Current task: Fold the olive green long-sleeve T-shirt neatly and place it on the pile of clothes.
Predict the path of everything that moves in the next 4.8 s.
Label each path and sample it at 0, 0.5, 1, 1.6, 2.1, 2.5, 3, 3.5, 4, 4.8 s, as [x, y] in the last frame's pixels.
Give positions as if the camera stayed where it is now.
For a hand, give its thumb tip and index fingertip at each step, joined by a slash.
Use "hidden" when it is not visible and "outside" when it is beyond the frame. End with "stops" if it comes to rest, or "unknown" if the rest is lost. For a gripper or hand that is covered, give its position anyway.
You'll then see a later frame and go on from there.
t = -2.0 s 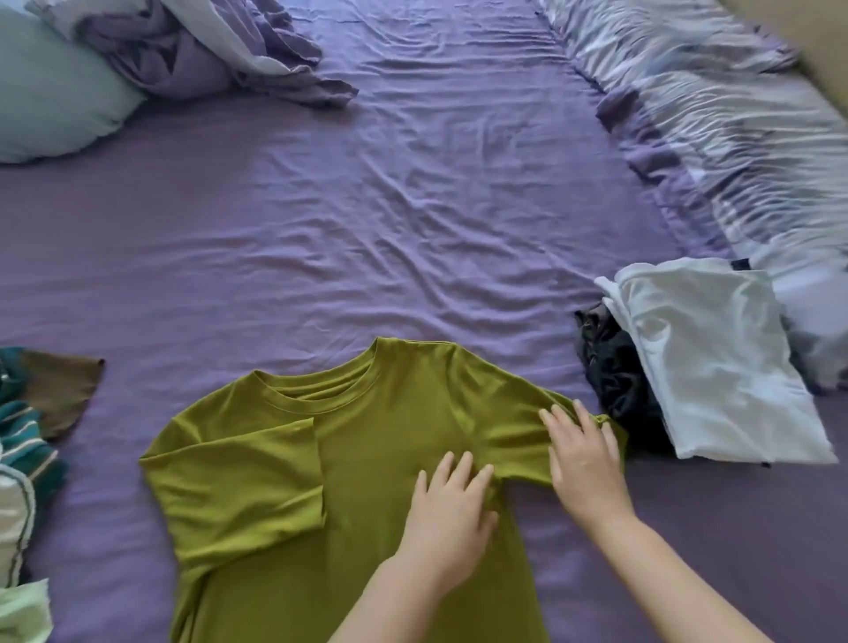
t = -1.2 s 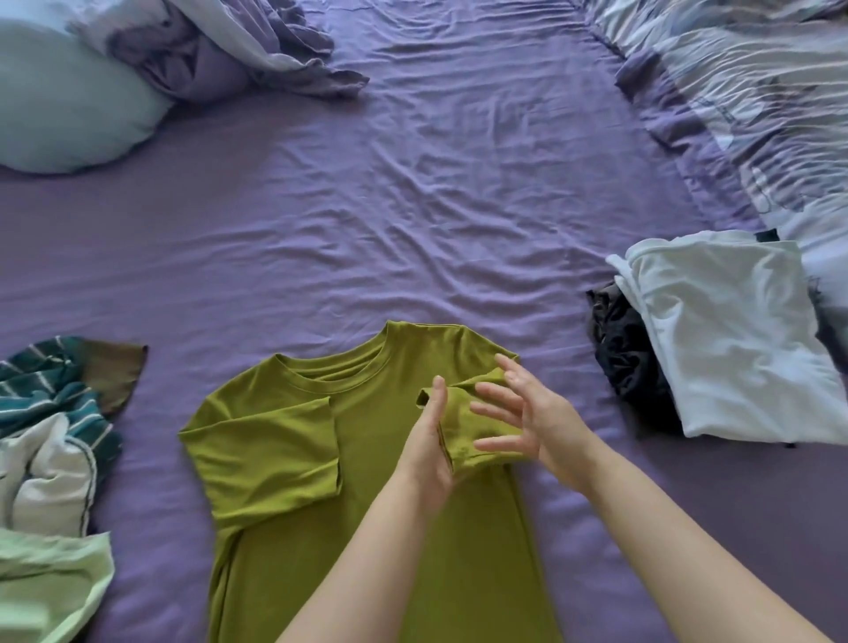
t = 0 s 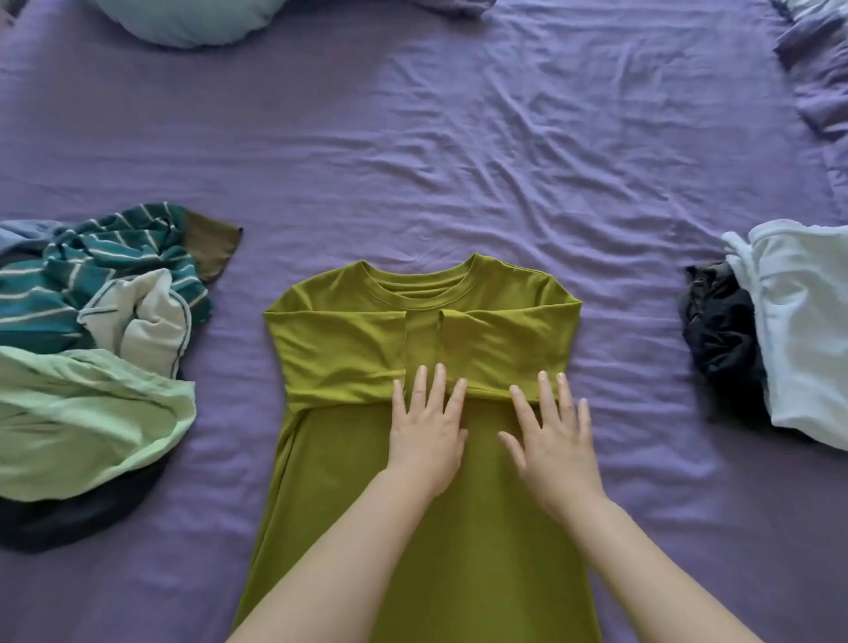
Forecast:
olive green T-shirt: [431, 451] [431, 451] [440, 456] [433, 462] [431, 436] [435, 430] [426, 384] [420, 392] [413, 382] [433, 359]
left hand: [464, 422]/[459, 372] outside/[400, 590] outside outside [373, 521]/[363, 524] [363, 408]/[353, 421] [344, 256]/[333, 275] [442, 334]/[450, 317] [528, 357]/[524, 298] [344, 344]/[343, 313]
right hand: [498, 430]/[512, 381] outside/[423, 620] outside outside [474, 529]/[482, 522] [480, 399]/[488, 411] [451, 255]/[466, 267] [507, 321]/[517, 292] [562, 282]/[568, 252] [371, 351]/[379, 331]

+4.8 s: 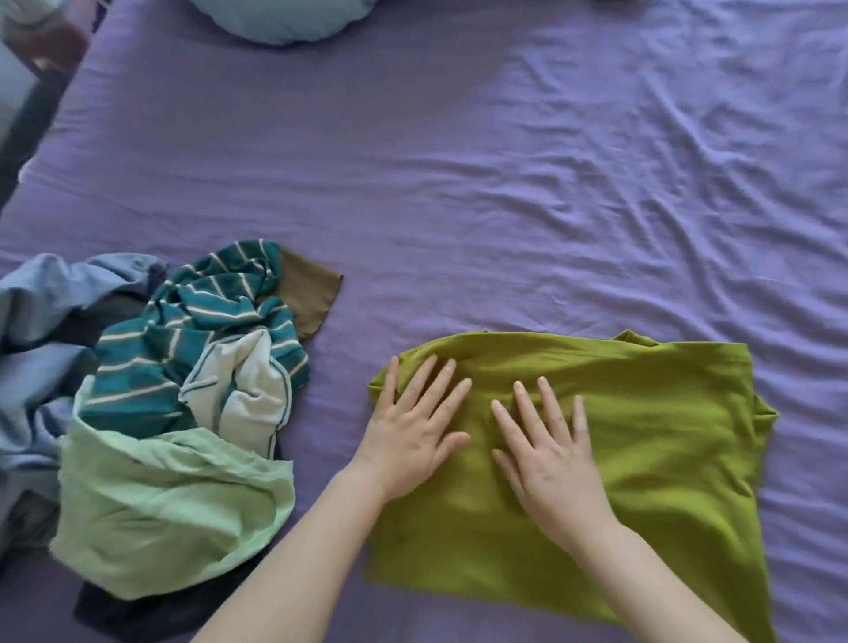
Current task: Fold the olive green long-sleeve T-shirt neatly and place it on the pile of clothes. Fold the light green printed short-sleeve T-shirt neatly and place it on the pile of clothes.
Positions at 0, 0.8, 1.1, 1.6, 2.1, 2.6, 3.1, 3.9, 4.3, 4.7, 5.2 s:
olive green T-shirt: [576, 471] [556, 488] [610, 515] [657, 489] [655, 495] [742, 553] outside outside outside outside outside
left hand: [463, 432]/[458, 386] [342, 387]/[406, 380] [448, 395]/[529, 408] [707, 498]/[701, 456] [586, 452]/[522, 426] [687, 457]/[677, 428] outside outside outside outside outside
right hand: [498, 449]/[500, 413] [384, 433]/[401, 377] [496, 468]/[501, 399] [718, 501]/[765, 432] [700, 492]/[750, 487] [792, 519]/[820, 453] outside outside outside outside outside

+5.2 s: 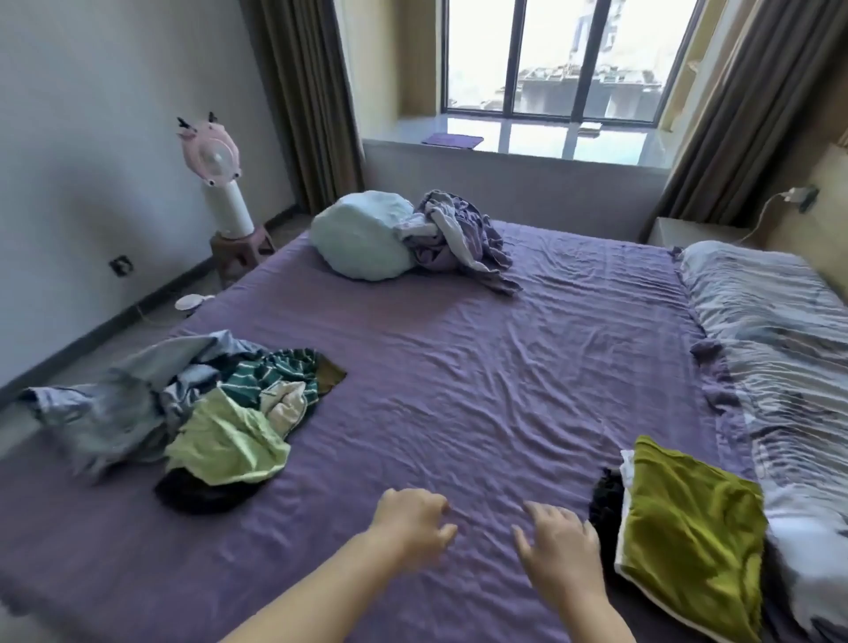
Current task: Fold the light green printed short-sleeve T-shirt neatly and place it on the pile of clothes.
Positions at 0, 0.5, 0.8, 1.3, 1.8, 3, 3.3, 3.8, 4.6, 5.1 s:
light green printed T-shirt: [225, 440] [225, 440] [225, 440] [225, 440] [225, 440] [201, 406] [162, 330] [64, 254] [7, 183] [43, 248]
left hand: [454, 517]/[446, 500] [53, 615]/[71, 584] outside outside [83, 471]/[96, 474] [186, 387]/[193, 384] [132, 313]/[128, 286] outside outside outside
right hand: [510, 521]/[518, 494] [150, 597]/[188, 545] outside/[39, 622] [84, 582]/[121, 548] [174, 467]/[192, 466] [199, 364]/[202, 364] [149, 266]/[141, 265] [63, 126]/[44, 137] outside outside

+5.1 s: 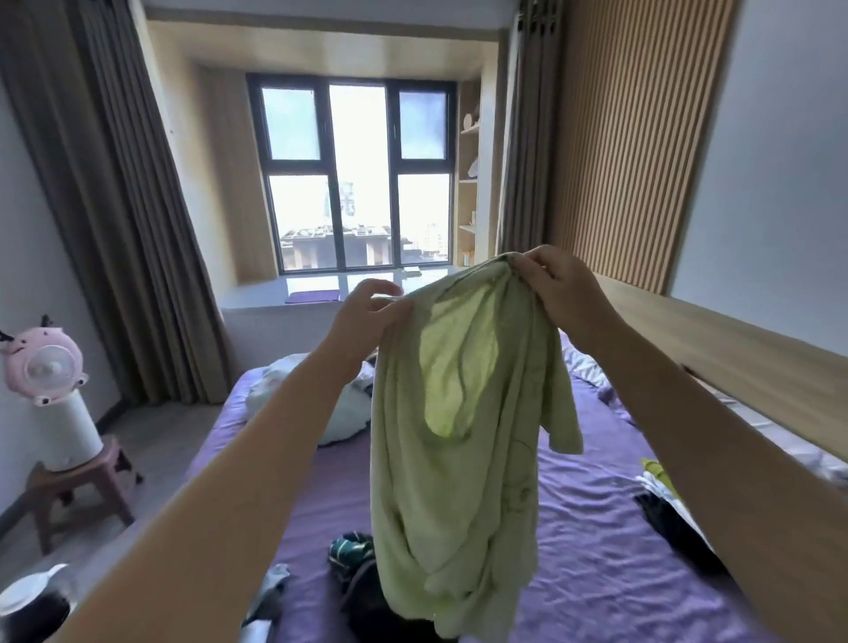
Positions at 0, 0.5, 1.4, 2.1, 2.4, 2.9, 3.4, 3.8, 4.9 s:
light green printed T-shirt: [464, 444] [523, 496] [735, 522] [799, 520] [839, 517] [762, 510] [784, 558] [778, 527] [731, 550]
left hand: [410, 300]/[403, 297] [491, 477]/[484, 474] [703, 432]/[687, 401] [734, 436]/[743, 414] [731, 394]/[746, 383] [590, 336]/[601, 337] [691, 389]/[695, 393] [704, 428]/[718, 421] [593, 444]/[551, 382]
right hand: [510, 254]/[509, 273] [552, 287]/[538, 295] [704, 369]/[700, 375] [756, 361]/[771, 374] [776, 368]/[767, 368] [770, 415]/[746, 392] [748, 401]/[763, 391] [754, 429]/[743, 392] [737, 400]/[742, 408]

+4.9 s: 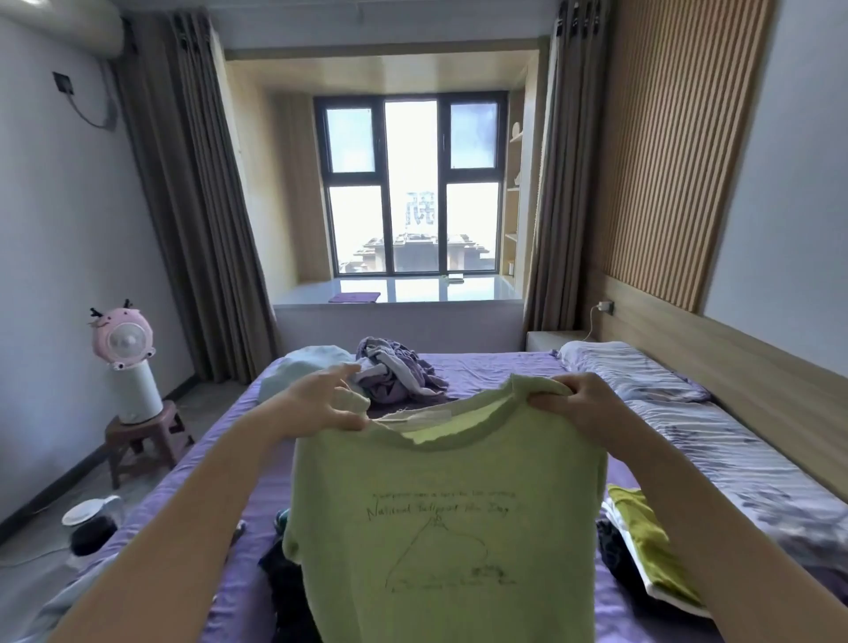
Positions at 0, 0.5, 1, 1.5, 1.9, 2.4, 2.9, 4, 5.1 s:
light green printed T-shirt: [448, 530] [438, 546] [427, 585] [407, 628] [424, 635] outside outside [459, 612] [483, 588]
left hand: [367, 423]/[361, 367] [330, 398]/[331, 393] [290, 435]/[299, 434] [253, 430]/[269, 435] [239, 378]/[263, 380] [322, 504]/[336, 509] [372, 605]/[377, 614] [404, 522]/[400, 519] [528, 529]/[534, 529]
right hand: [528, 399]/[538, 409] [563, 412]/[567, 425] [559, 442]/[557, 446] [589, 464]/[592, 463] [676, 403]/[659, 389] [611, 524]/[607, 521] [563, 590]/[560, 590] [498, 519]/[500, 516] [577, 572]/[581, 569]

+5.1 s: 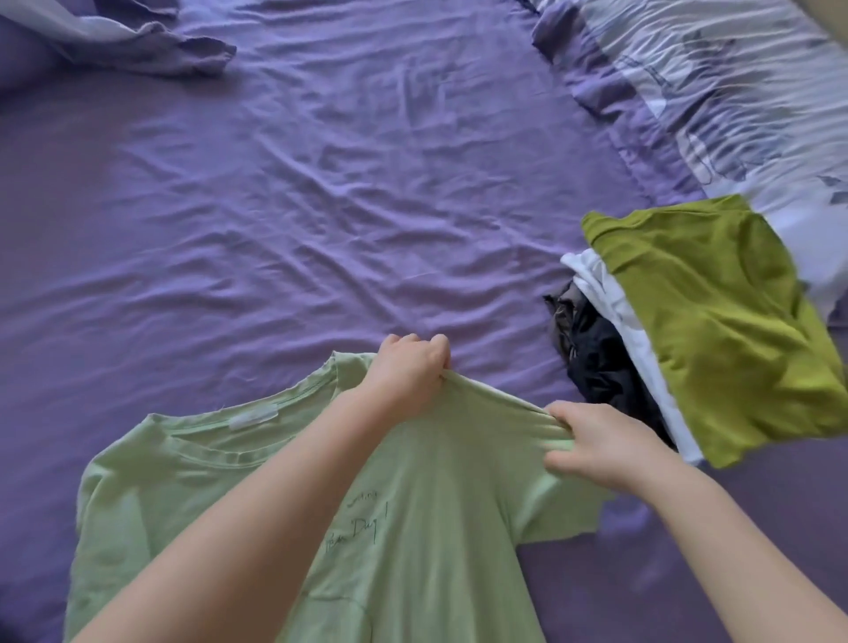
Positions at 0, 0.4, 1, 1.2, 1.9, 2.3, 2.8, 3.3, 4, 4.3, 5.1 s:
light green printed T-shirt: [351, 557] [348, 553] [350, 545] [350, 544] [311, 575] [352, 592] [352, 592] [352, 592] [352, 592] [352, 592] [369, 581]
left hand: [431, 363]/[443, 356] [460, 398]/[443, 373] [470, 371]/[471, 361] [480, 385]/[487, 368] [523, 549]/[496, 462] outside/[448, 620] outside outside outside outside [63, 640]/[68, 615]
right hand: [545, 453]/[551, 437] [527, 452]/[553, 439] [583, 460]/[583, 436] [576, 452]/[596, 428] [625, 501]/[639, 468] [522, 621]/[514, 576] outside outside outside outside outside/[103, 609]

